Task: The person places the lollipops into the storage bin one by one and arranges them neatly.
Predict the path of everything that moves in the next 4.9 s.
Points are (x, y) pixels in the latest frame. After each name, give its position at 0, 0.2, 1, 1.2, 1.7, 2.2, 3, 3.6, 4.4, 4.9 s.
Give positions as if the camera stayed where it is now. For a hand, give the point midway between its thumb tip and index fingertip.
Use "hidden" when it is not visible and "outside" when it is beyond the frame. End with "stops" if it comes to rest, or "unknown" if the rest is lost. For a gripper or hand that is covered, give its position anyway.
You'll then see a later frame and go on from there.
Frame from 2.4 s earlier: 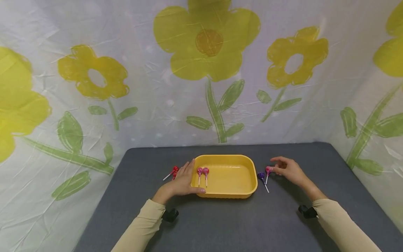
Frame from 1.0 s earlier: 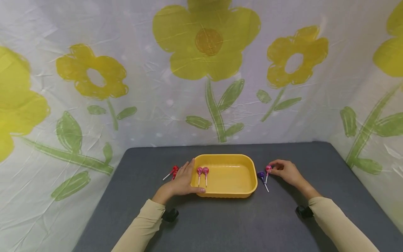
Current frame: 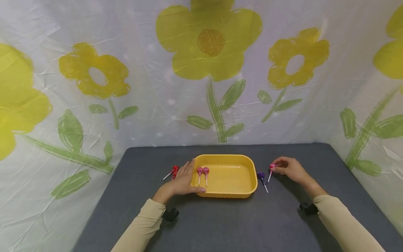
pink lollipop: (271, 170) (273, 167) (259, 156) (248, 156) (229, 154) (220, 163) (217, 173) (217, 174) stops
right hand: (268, 166) (268, 164) (253, 155) (242, 155) (223, 153) (214, 160) (212, 169) stops

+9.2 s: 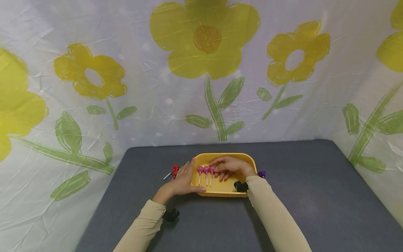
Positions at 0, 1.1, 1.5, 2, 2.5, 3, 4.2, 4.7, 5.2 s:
right hand: (208, 168) (208, 167) (211, 162) (224, 151) (249, 156) (259, 164) (257, 171) (257, 172) (259, 168)

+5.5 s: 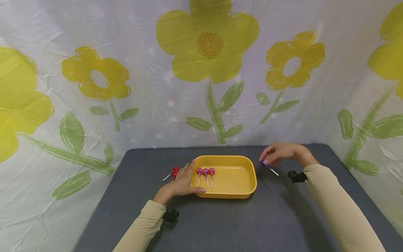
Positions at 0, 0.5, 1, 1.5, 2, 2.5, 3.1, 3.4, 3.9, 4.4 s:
purple lollipop: (266, 165) (243, 154) (227, 161) (222, 168) (222, 175) stops
right hand: (257, 161) (235, 150) (220, 158) (215, 164) (214, 171) stops

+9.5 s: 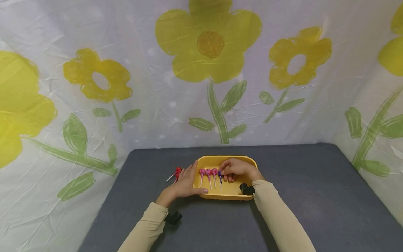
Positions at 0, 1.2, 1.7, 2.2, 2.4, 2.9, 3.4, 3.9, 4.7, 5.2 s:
right hand: (216, 172) (214, 169) (214, 169) (217, 167) (222, 163) (240, 164) (248, 172) stops

